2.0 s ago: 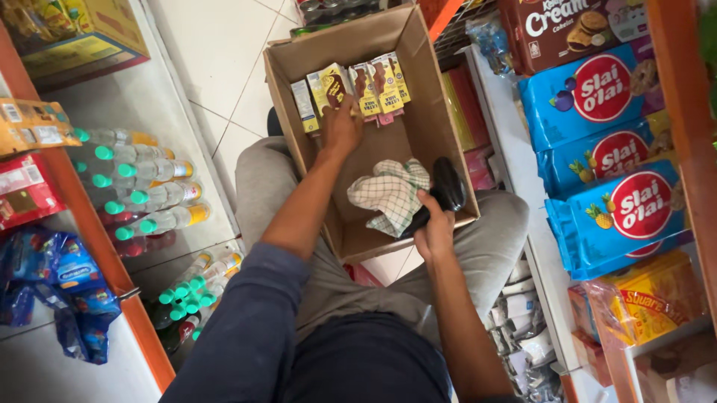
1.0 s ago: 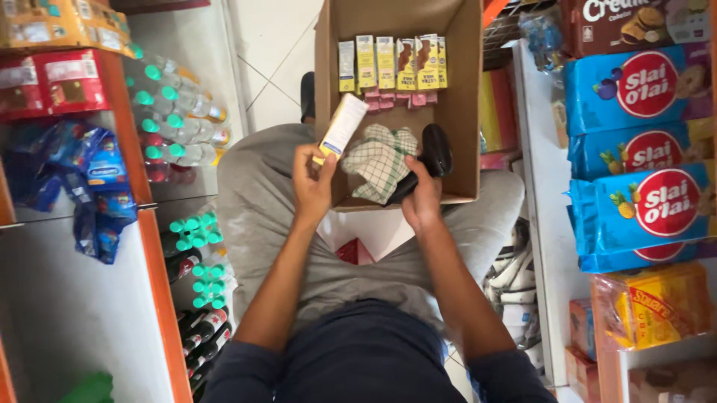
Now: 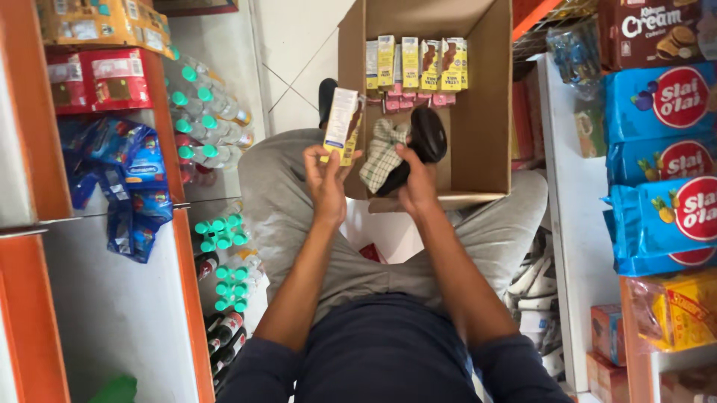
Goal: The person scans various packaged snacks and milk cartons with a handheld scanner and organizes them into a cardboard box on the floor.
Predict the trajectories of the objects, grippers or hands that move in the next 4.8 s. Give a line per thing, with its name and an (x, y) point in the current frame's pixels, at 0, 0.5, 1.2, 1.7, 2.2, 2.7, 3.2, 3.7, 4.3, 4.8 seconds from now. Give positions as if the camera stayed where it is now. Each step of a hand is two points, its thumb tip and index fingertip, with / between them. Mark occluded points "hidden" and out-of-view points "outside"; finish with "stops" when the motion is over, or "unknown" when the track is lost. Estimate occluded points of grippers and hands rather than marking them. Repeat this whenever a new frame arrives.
black handheld barcode scanner: (426, 137) (374, 120) (391, 117) (357, 119) (394, 90) (393, 114) (357, 151) (318, 181) (290, 223) (300, 191)
green and white checkered cloth: (383, 156) (347, 135) (359, 121) (331, 138) (354, 122) (355, 115) (337, 110) (334, 112) (352, 102) (352, 102)
yellow Ultra Milk carton: (343, 127) (308, 133) (324, 137) (317, 153) (307, 159) (314, 163) (281, 164) (266, 156) (220, 164) (201, 186)
left hand: (334, 153)/(328, 152) (304, 158)/(291, 141) (324, 162)/(311, 139) (333, 169)/(313, 140) (301, 186)/(303, 161) (305, 177)/(308, 161) (291, 165)/(269, 133) (260, 156)/(264, 137) (216, 167)/(235, 145) (188, 187)/(209, 135)
right hand: (400, 148)/(405, 137) (367, 139)/(363, 131) (371, 130)/(377, 125) (341, 153)/(347, 128) (368, 103)/(379, 99) (367, 134)/(380, 127) (317, 195)/(320, 165) (291, 198)/(300, 185) (276, 254)/(284, 246) (276, 226)/(276, 210)

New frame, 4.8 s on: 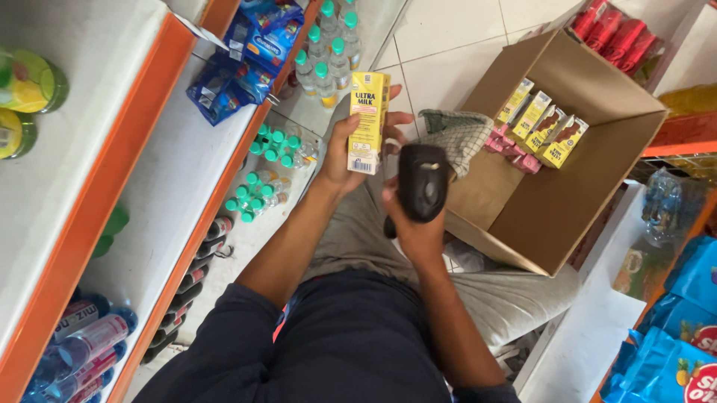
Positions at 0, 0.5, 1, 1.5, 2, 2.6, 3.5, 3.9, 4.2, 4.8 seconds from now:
black handheld barcode scanner: (422, 182) (449, 88) outside outside outside (522, 126) (520, 203) (527, 140) (521, 129) (539, 170)
yellow Ultra Milk carton: (366, 123) (382, 75) outside outside outside hidden hidden hidden hidden hidden
yellow Ultra Milk carton: (514, 102) (514, 102) (514, 102) (514, 102) (514, 102) (514, 102) (514, 102) (514, 102) (557, 102) (533, 137)
left hand: (354, 117)/(392, 90) (363, 90)/(368, 30) outside outside outside (464, 129)/(470, 108) (484, 169)/(514, 143) (482, 172)/(516, 147) (482, 172)/(512, 154) (484, 172)/(506, 159)
right hand: (382, 196)/(391, 183) (371, 128)/(394, 88) outside outside outside (487, 117)/(506, 103) (496, 209)/(507, 206) (501, 142)/(517, 141) (501, 138)/(528, 134) (515, 163)/(521, 168)

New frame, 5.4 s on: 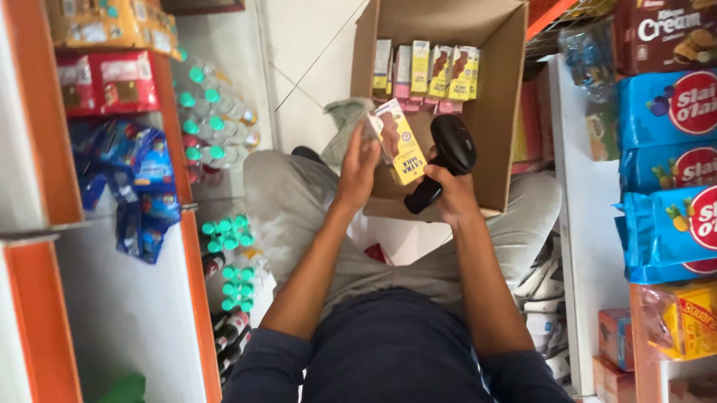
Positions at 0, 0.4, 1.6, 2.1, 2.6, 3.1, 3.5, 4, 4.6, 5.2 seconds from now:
black handheld barcode scanner: (450, 148) (424, 162) (368, 185) (384, 172) (415, 117) (295, 110) (72, 57) outside outside outside
yellow Ultra Milk carton: (398, 141) (351, 159) (336, 169) (339, 173) (330, 168) (118, 215) outside hidden hidden hidden
left hand: (377, 145)/(375, 124) (349, 147)/(354, 131) (315, 143)/(349, 136) (321, 144)/(349, 141) (335, 196)/(312, 146) (143, 189)/(47, 143) unknown
right hand: (427, 168)/(433, 152) (399, 181)/(400, 169) (346, 212)/(349, 207) (353, 197)/(359, 193) (372, 150)/(386, 116) (275, 185)/(260, 116) (59, 178)/(8, 82) outside outside outside

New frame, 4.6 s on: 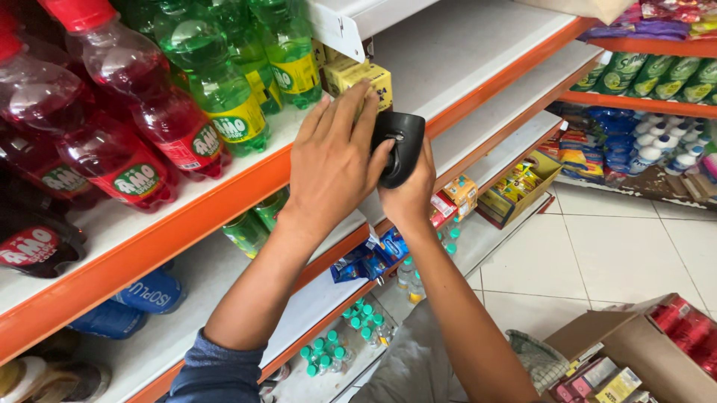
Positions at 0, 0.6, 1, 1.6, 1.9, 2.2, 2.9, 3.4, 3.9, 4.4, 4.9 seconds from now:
black handheld barcode scanner: (399, 146) (400, 133) (538, 261) outside (586, 394) (577, 377) outside outside (534, 387) outside (587, 391)
yellow Ultra Milk carton: (367, 86) (447, 11) stops
yellow Ultra Milk carton: (617, 386) (617, 386) (617, 386) (617, 386) (617, 386) (612, 355) (619, 383) (583, 350) (568, 339) (555, 347) (559, 322)
left hand: (389, 144)/(370, 86) (393, 143)/(387, 93) (513, 254)/(522, 234) (550, 397)/(571, 384) (541, 397)/(553, 378) (539, 396)/(542, 382) (563, 390)/(563, 365) (547, 365)/(548, 354) (528, 362)/(536, 341) (523, 373)/(528, 357) (503, 340)/(518, 292)
right hand: (380, 155)/(394, 135) (387, 137)/(392, 127) (497, 254)/(516, 241) outside (563, 378)/(582, 393) (558, 373)/(576, 378) outside (521, 394)/(527, 400) (501, 374)/(504, 381) (527, 386)/(537, 396) (533, 380)/(563, 369)

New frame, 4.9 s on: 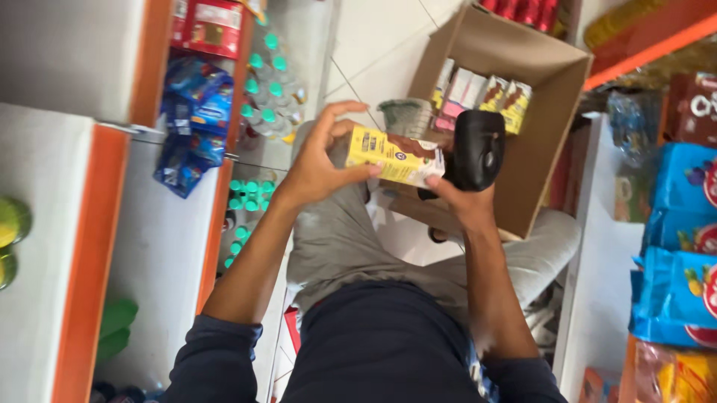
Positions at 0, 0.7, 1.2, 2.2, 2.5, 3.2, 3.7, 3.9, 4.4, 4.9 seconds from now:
black handheld barcode scanner: (476, 150) outside outside outside outside (501, 144) (500, 120) (504, 125) (490, 143) (461, 166)
yellow Ultra Milk carton: (395, 157) outside hidden hidden hidden hidden hidden hidden hidden hidden
yellow Ultra Milk carton: (515, 106) (515, 106) (515, 106) (515, 106) (515, 106) (515, 106) (533, 80) (525, 83) (486, 80) (432, 101)
left hand: (379, 175)/(365, 111) outside unknown
right hand: (430, 177)/(451, 144) (171, 80)/outside outside outside (219, 13)/outside (476, 146)/(494, 145) (482, 131)/(508, 127) (484, 132)/(510, 128) (450, 148)/(462, 144) (429, 178)/(435, 165)

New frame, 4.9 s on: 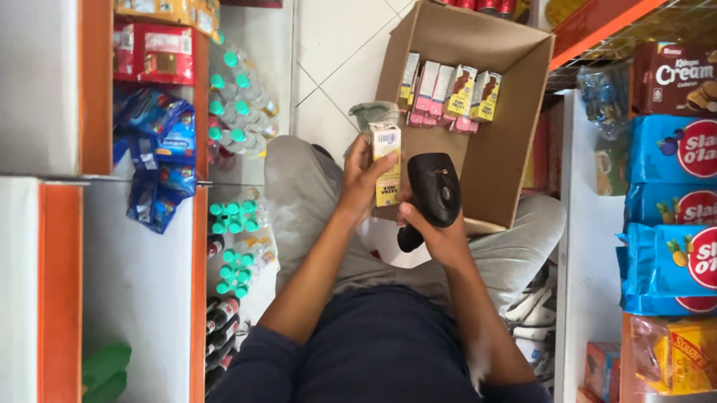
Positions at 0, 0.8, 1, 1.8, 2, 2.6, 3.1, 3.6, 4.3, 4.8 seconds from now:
black handheld barcode scanner: (434, 190) (412, 193) (448, 175) (392, 143) (325, 135) outside outside outside outside outside
yellow Ultra Milk carton: (387, 163) (382, 161) (382, 175) (273, 192) (145, 244) hidden hidden hidden hidden hidden
left hand: (394, 157)/(385, 139) (392, 159)/(387, 136) (395, 171)/(394, 151) (300, 178)/(254, 83) (228, 205)/(137, 76) unknown
right hand: (403, 207)/(407, 192) (380, 213)/(387, 204) (401, 191)/(414, 181) (366, 193)/(370, 126) (315, 205)/(296, 120) outside outside outside outside outside

